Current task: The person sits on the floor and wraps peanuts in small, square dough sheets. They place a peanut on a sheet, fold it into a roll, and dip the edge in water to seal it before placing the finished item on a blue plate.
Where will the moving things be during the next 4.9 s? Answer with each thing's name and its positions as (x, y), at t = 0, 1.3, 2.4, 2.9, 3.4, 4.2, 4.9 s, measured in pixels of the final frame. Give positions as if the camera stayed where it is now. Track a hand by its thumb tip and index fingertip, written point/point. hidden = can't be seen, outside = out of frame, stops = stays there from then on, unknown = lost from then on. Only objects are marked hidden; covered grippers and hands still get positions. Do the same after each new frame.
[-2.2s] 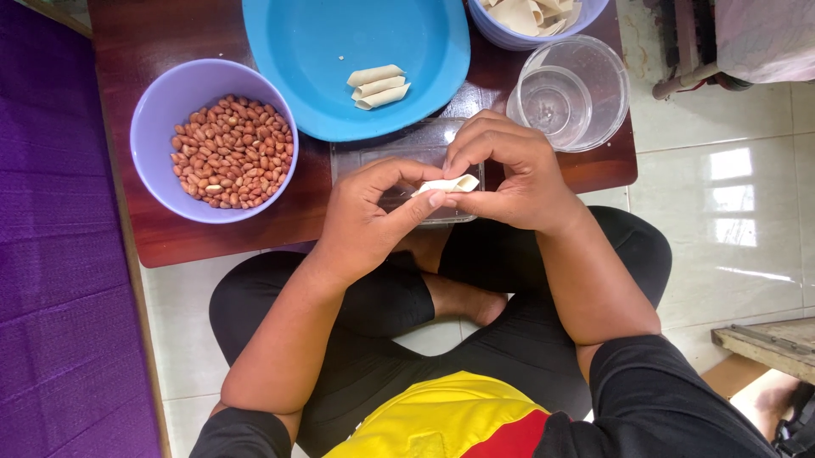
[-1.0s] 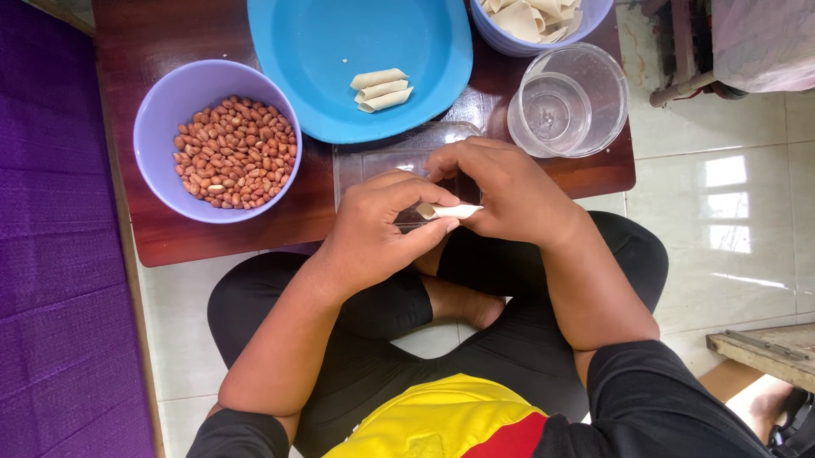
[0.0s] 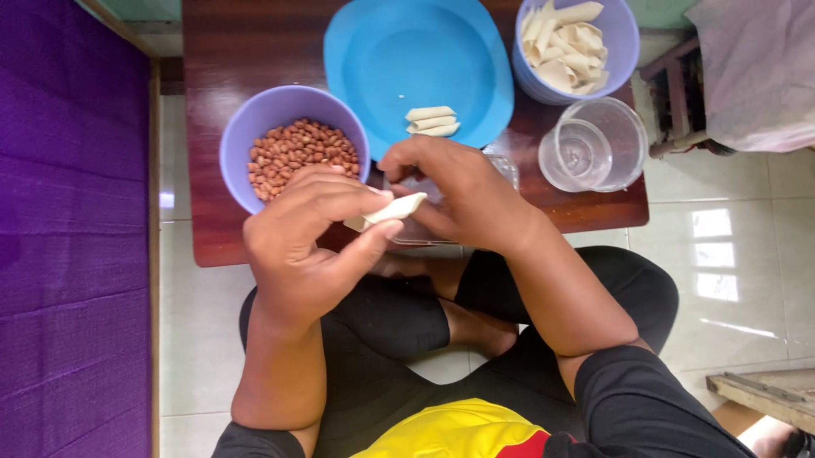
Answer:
small square dough sheet: (387, 211) (547, 194) (613, 149) (628, 160) (632, 166) (625, 166) (611, 165)
left hand: (395, 225)/(382, 198) (549, 202)/(544, 189) (613, 178)/(600, 144) (625, 190)/(615, 157) (630, 195)/(622, 162) (623, 192)/(622, 165) (611, 189)/(598, 162)
right hand: (407, 201)/(392, 168) (617, 187)/(621, 166) (737, 210)/(664, 163) (760, 201)/(669, 180) (776, 196)/(673, 185) (748, 186)/(666, 177) (766, 175)/(687, 166)

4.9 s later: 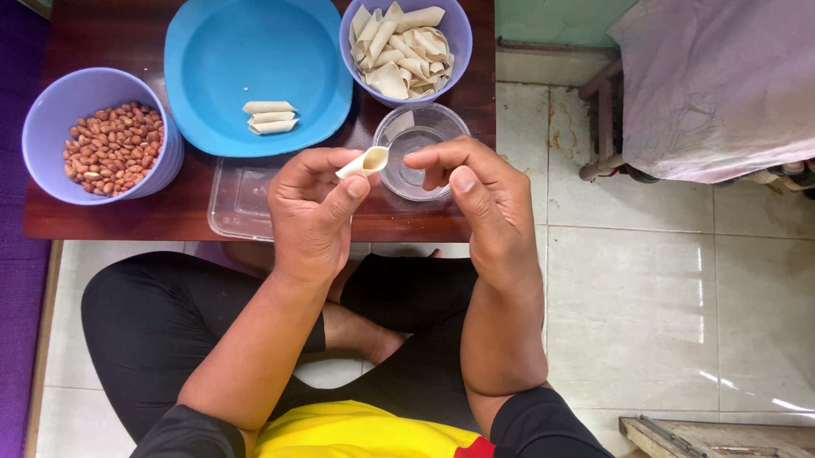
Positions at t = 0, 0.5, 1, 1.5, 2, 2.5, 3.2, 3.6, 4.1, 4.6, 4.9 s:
small square dough sheet: (364, 163) (380, 181) (388, 181) (382, 182) (388, 183) (380, 186) (368, 192) (362, 197) (345, 204) stops
left hand: (364, 187)/(351, 159) (376, 201)/(367, 176) (386, 204)/(384, 170) (386, 200)/(389, 168) (381, 199)/(384, 173) (381, 201)/(385, 175) (377, 206)/(378, 181) (370, 212)/(370, 184) (368, 213)/(364, 188) (361, 216)/(357, 190) (363, 221)/(357, 193)
right hand: (457, 175)/(413, 165) (403, 206)/(408, 143) (401, 196)/(409, 144) (405, 197)/(401, 158) (401, 196)/(414, 134) (399, 195)/(411, 137) (395, 200)/(404, 146) (385, 202)/(398, 151) (367, 202)/(360, 201) (363, 205)/(362, 205) (362, 200)/(358, 209)

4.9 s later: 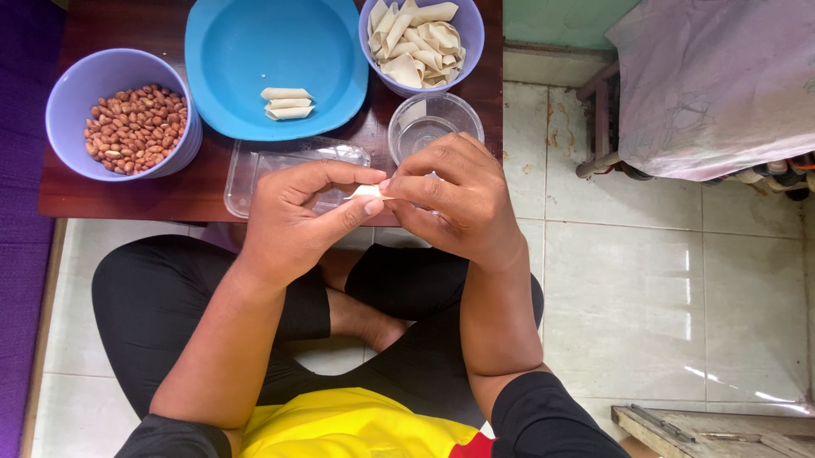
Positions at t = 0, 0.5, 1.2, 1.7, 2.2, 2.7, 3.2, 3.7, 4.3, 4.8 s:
small square dough sheet: (368, 192) (370, 191) (370, 172) (292, 116) (273, 87) (274, 91) (279, 93) (282, 95) (282, 94) (271, 88)
left hand: (381, 206)/(376, 178) (379, 204)/(376, 179) (316, 162)/(307, 136) (238, 98)/(252, 66) (240, 123)/(237, 86) (269, 147)/(266, 103) (282, 154)/(268, 103) (286, 151)/(269, 100) (290, 151)/(270, 104) (264, 136)/(248, 91)
right hand: (382, 184)/(380, 193) (388, 186)/(385, 190) (373, 179)/(381, 164) (302, 129)/(304, 118) (283, 91)/(285, 86) (291, 89)/(291, 88) (298, 89)/(298, 94) (297, 92)/(294, 93) (303, 84)/(295, 87) (298, 76)/(287, 68)

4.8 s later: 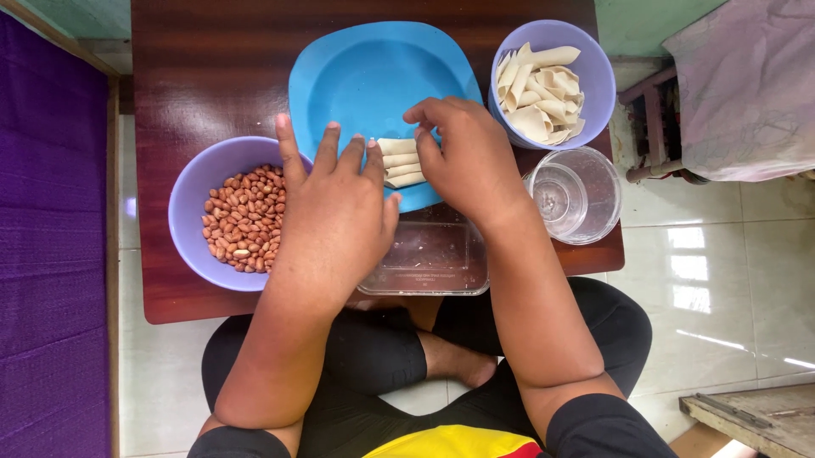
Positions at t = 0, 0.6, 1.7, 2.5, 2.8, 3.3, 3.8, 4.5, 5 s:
small square dough sheet: (397, 146) (398, 144) (414, 262) (237, 247) (245, 249) (252, 251) (270, 260) (436, 293) (434, 258)
left hand: (394, 199)/(370, 151) (394, 192)/(373, 150) (394, 265)/(402, 257) (222, 263)/(235, 247) (228, 254)/(246, 253) (231, 252)/(251, 253) (255, 260)/(267, 258) (424, 258)/(420, 279) (427, 223)/(435, 239)
right hand: (428, 134)/(409, 123) (423, 135)/(403, 126) (432, 275)/(427, 248) (303, 222)/(292, 219) (290, 226)/(289, 224) (287, 227)/(294, 220) (292, 246)/(278, 230) (471, 248)/(469, 239) (472, 253)/(465, 245)

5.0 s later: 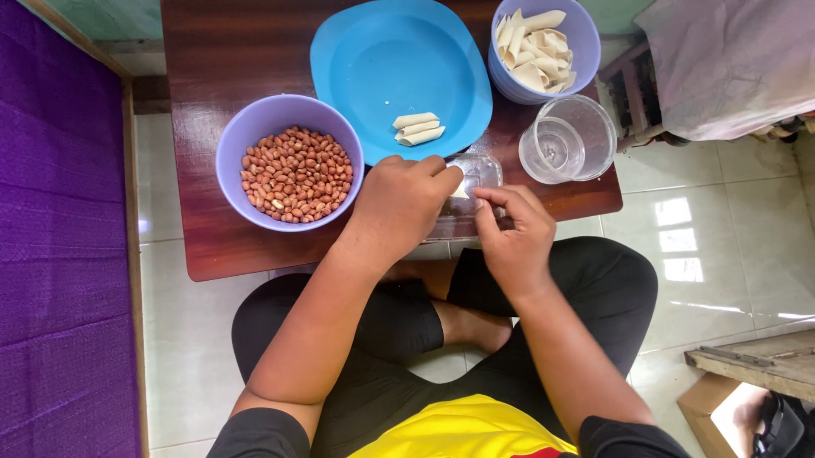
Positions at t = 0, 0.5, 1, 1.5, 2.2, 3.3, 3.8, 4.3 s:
small square dough sheet: (446, 206) (448, 199) (454, 192) (455, 183) stops
left hand: (437, 176)/(446, 186) (427, 206)/(447, 189) (441, 203)/(457, 194) (452, 213)/(466, 203) (447, 218)/(456, 210) (443, 206)/(450, 209) stops
right hand: (479, 201)/(473, 193) (491, 177)/(489, 169) (477, 157)/(474, 148) (474, 184)/(474, 175) (470, 207)/(470, 197) (462, 206)/(462, 177) (462, 208)/(459, 178) (457, 213)/(459, 169)

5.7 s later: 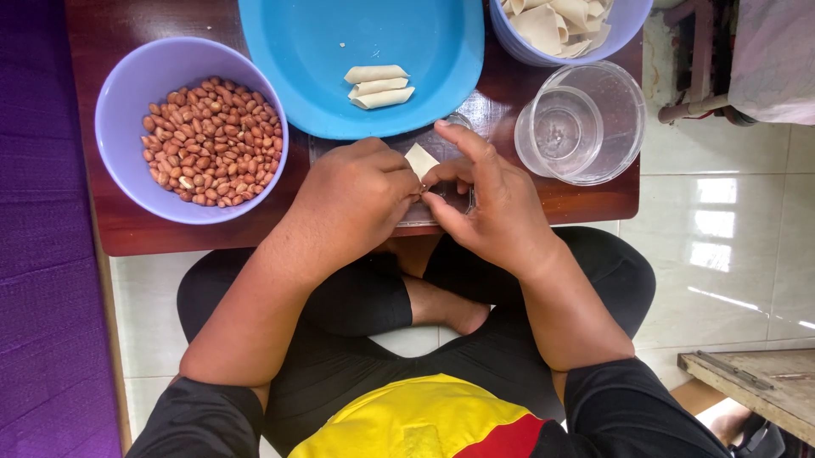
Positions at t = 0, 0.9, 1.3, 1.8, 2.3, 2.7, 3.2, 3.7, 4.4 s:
right hand: (434, 198)/(441, 124) (432, 192)/(431, 132) (432, 194)/(430, 136) (432, 192)/(428, 138) (431, 192)/(428, 141) (428, 196)/(428, 142) (431, 196)/(429, 140) (430, 196)/(423, 147) (432, 189)/(422, 147)

